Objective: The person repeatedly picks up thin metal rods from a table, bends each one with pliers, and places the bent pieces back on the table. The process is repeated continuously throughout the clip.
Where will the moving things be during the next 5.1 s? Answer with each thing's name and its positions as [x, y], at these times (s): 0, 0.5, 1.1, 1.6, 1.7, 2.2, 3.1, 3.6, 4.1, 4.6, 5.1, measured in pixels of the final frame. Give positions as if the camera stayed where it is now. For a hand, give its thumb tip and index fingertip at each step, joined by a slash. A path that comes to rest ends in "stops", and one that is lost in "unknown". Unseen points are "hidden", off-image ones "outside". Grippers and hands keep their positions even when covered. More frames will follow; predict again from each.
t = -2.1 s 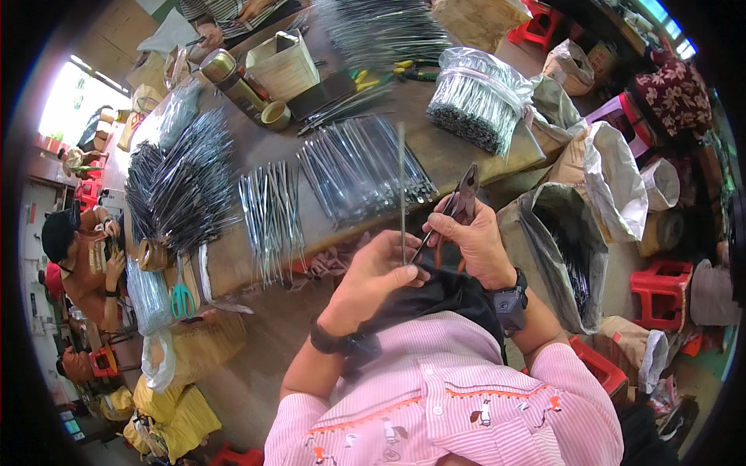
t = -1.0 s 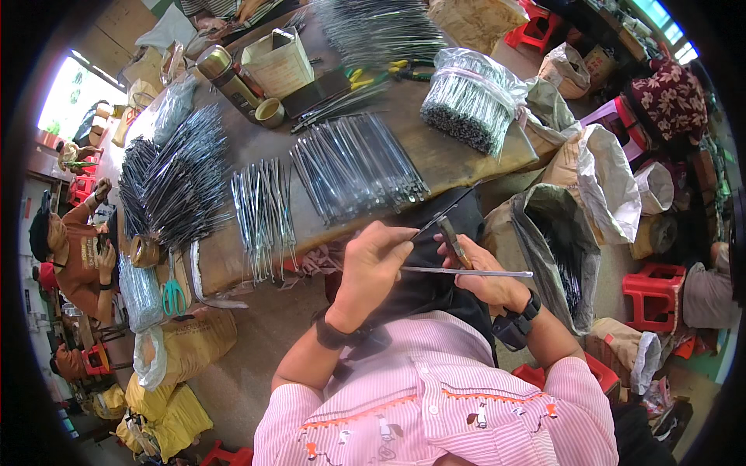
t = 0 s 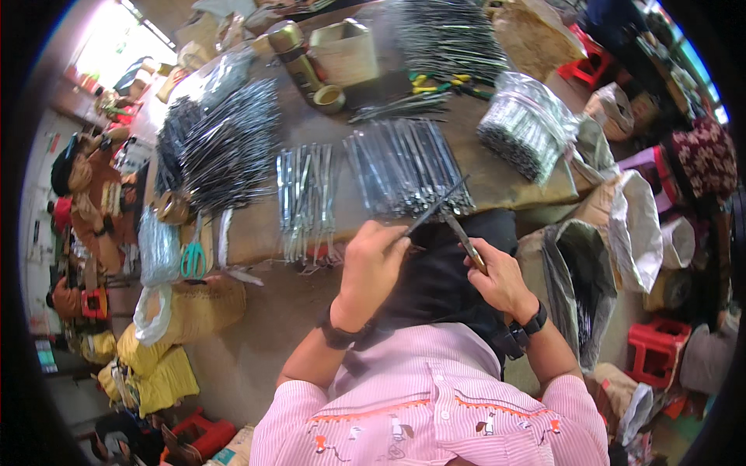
orange-handled pliers: [469, 247] [481, 239] [485, 238] [481, 240] [489, 242] [565, 223] [553, 197] [537, 206] [511, 226] [506, 230] [501, 233]
hinged metal rib with wire: [417, 221] [303, 200] hidden hidden hidden hidden hidden hidden hidden hidden hidden
hinged metal rib: hidden hidden hidden hidden [352, 180] [348, 180] [346, 177] [403, 199] [423, 213] [412, 209] [410, 203]
thin metal wire: hidden hidden hidden hidden hidden hidden [554, 179] [521, 196] [484, 229] [491, 227] [491, 226]
left hand: [401, 242]/[400, 229] [307, 219]/[304, 214] [329, 210]/[328, 188] [358, 197]/[346, 197] [355, 198]/[345, 197] [347, 206]/[347, 205] [341, 224]/[346, 208] [398, 247]/[400, 231] [441, 252]/[437, 242] stops
right hand: [476, 270]/[468, 249] [478, 264]/[468, 242] [480, 265]/[468, 245] [478, 269]/[465, 248] [485, 270]/[472, 249] [565, 234]/[553, 221] [559, 174]/[551, 175] [525, 195]/[522, 194] [480, 229]/[484, 223] [470, 234]/[474, 228] [468, 236]/[472, 232]

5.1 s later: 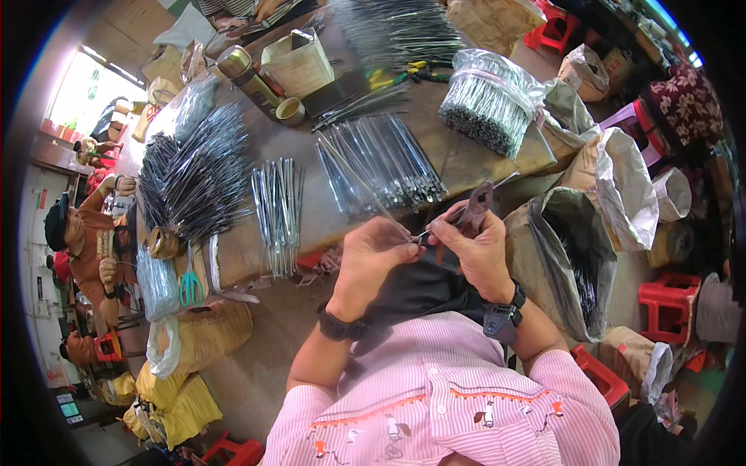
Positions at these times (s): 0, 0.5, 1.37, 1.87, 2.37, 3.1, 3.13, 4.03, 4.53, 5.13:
orange-handled pliers: [472, 214] [464, 224] [481, 211] [486, 220] [480, 242] [470, 245] [470, 244] [465, 214] [480, 214] [534, 192]
hinged metal rib: [375, 200] [376, 202] [427, 198] [447, 248] [475, 287] [482, 269] [484, 260] [269, 215] hidden hidden
left hand: [412, 247]/[406, 237] [410, 249]/[406, 239] [433, 261]/[439, 247] [429, 245]/[429, 240] [428, 249]/[435, 231] [434, 251]/[436, 226] [436, 252]/[436, 225] [277, 230]/[272, 230] [329, 208]/[321, 206] [324, 212]/[324, 207]
right hand: [438, 223]/[443, 218] [434, 231]/[436, 223] [456, 216]/[454, 207] [473, 213]/[455, 217] [478, 277]/[458, 240] [477, 259]/[469, 242] [476, 257]/[469, 241] [467, 239]/[453, 216] [478, 243]/[463, 220] [531, 192]/[519, 189]

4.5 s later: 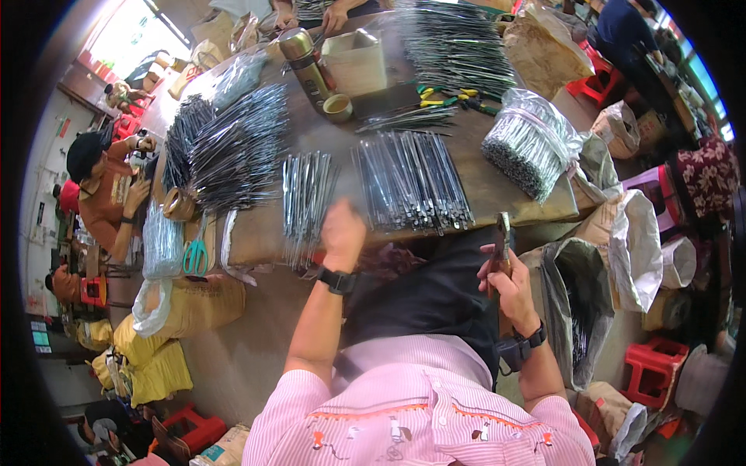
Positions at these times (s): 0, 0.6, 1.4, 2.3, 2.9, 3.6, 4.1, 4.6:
orange-handled pliers: [501, 249] [553, 238] [567, 208] [559, 215] [514, 245] [516, 245] [500, 244] [504, 257]
hinged metal rib: hidden [355, 187] [344, 189] [388, 196] [424, 229] [423, 233] [467, 221] [439, 316]
thin metal wire: hidden hidden hidden [551, 200] [494, 245] [478, 248] [486, 240] [472, 238]
left hand: [355, 211]/[348, 207] [351, 214]/[352, 209] [338, 230]/[343, 214] [376, 262]/[381, 245] [441, 278]/[438, 265] [438, 282]/[440, 266] [447, 269]/[454, 271] [443, 266]/[446, 258]
right hand: [494, 276]/[484, 252] [551, 238]/[540, 233] [553, 198]/[560, 195] [546, 211]/[545, 212] [480, 252]/[486, 247] [489, 242]/[491, 226] [471, 249]/[473, 240] [512, 245]/[488, 246]

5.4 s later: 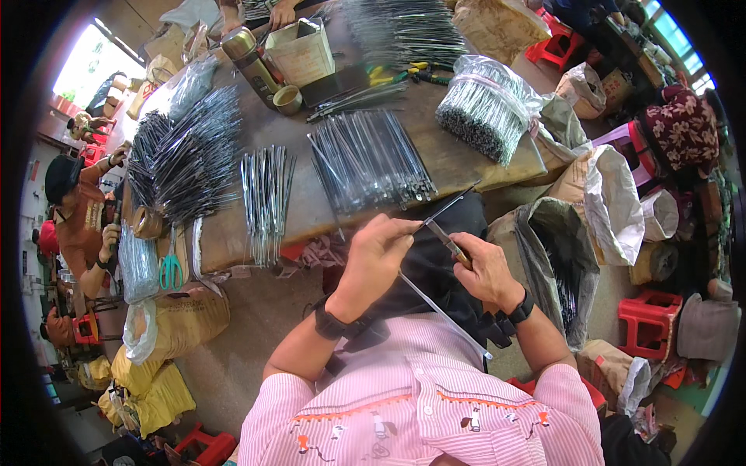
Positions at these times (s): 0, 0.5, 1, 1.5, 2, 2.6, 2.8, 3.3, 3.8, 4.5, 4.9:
orange-handled pliers: [453, 248] [454, 247] [442, 230] [450, 227] [447, 237] [461, 236] [479, 229] [526, 206] [515, 173] [513, 185] [518, 193]
hinged metal rib: [441, 312] [459, 296] [370, 241] [261, 201] hidden hidden hidden hidden hidden hidden hidden
hinged metal rib: hidden hidden hidden hidden hidden [318, 180] [322, 195] [307, 184] [321, 176] [344, 184] [381, 187]
left hand: [407, 238]/[418, 225] [411, 239]/[418, 225] [341, 230]/[340, 213] [262, 215]/[254, 213] [315, 198]/[305, 180] [324, 209]/[316, 199] [314, 207]/[316, 204] [307, 226]/[315, 211] [324, 237]/[330, 213] [340, 245]/[340, 230] [369, 253]/[372, 236]
right hand: [461, 263]/[449, 236] [458, 259]/[453, 247] [447, 253]/[435, 232] [449, 253]/[436, 237] [442, 263]/[434, 250] [456, 260]/[448, 249] [472, 252]/[465, 240] [522, 213]/[512, 204] [503, 171]/[500, 175] [518, 157]/[513, 159] [505, 181]/[502, 182]

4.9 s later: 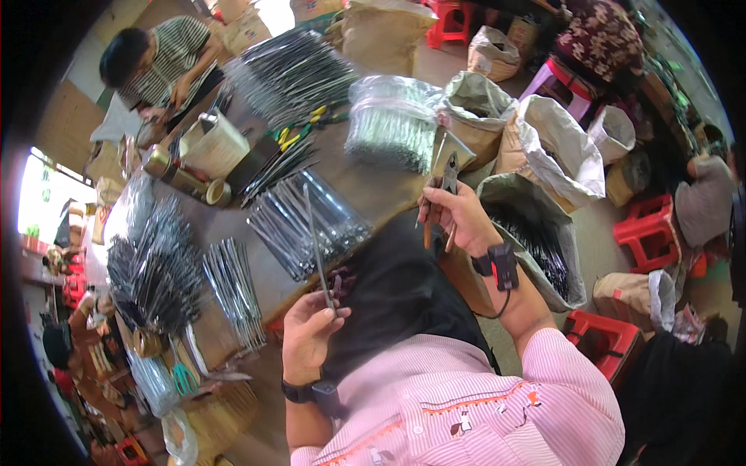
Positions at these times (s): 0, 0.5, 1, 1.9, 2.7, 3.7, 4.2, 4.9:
orange-handled pliers: [446, 195] [403, 242] [417, 228] [419, 242] [422, 273] [402, 256] [399, 261] [420, 238]
hinged metal rib: [317, 247] [322, 271] [325, 281] [362, 296] [433, 304] [219, 278] hidden hidden
thin metal wire: [432, 177] [388, 242] [374, 257] [392, 247] [405, 239] hidden hidden hidden
left hand: [330, 310]/[328, 293] [358, 299]/[349, 292] [357, 307]/[351, 294] [378, 285]/[374, 284] [376, 284]/[381, 267] [232, 305]/[230, 303] [262, 275]/[250, 274] [278, 279]/[266, 273]
right hand: [428, 190]/[427, 191] [376, 260]/[378, 251] [385, 240]/[382, 230] [401, 245]/[391, 252] [434, 288]/[411, 265] [410, 278]/[393, 264] [408, 285]/[389, 272] [426, 261]/[408, 250]

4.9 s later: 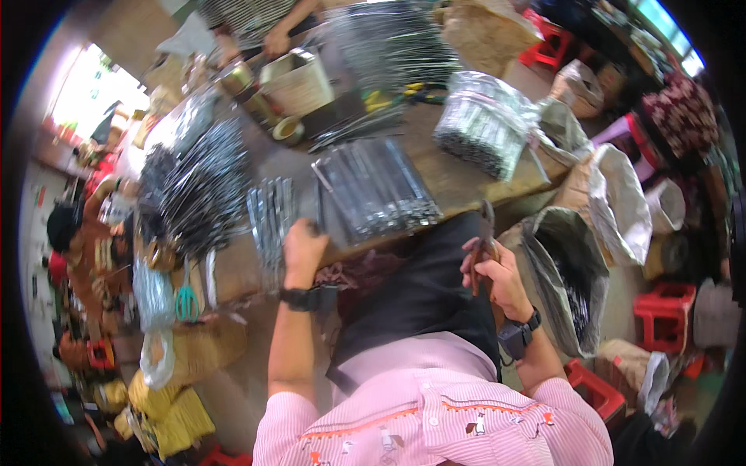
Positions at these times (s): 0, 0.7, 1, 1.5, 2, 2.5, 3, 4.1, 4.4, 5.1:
orange-handled pliers: [484, 241] [520, 202] [526, 195] [528, 194] [486, 226] [458, 253] [472, 234] [477, 268] [475, 282] [486, 262]
hinged metal rib: [319, 207] [327, 211] [337, 213] [361, 215] [406, 229] [391, 241] [407, 236] [479, 320] [481, 323] [470, 303]
thin metal wire: hidden hidden [515, 174] [525, 174] [464, 234] [465, 236] [442, 243] [470, 243] [473, 244] [462, 255]
left hand: [323, 235]/[311, 224] [323, 236]/[326, 227] [336, 252]/[337, 240] [357, 271]/[358, 254] [419, 280]/[417, 266] [416, 276]/[409, 264] [422, 296]/[423, 280] [431, 277]/[440, 264] [433, 281]/[442, 266] [439, 285]/[443, 273]
right hand: [482, 265]/[467, 249] [519, 200]/[511, 195] [515, 188]/[511, 193] [528, 174]/[523, 176] [459, 237]/[464, 227] [430, 263]/[434, 254] [446, 246]/[443, 235] [478, 305]/[459, 274] [478, 305]/[459, 261] [474, 282]/[468, 264]

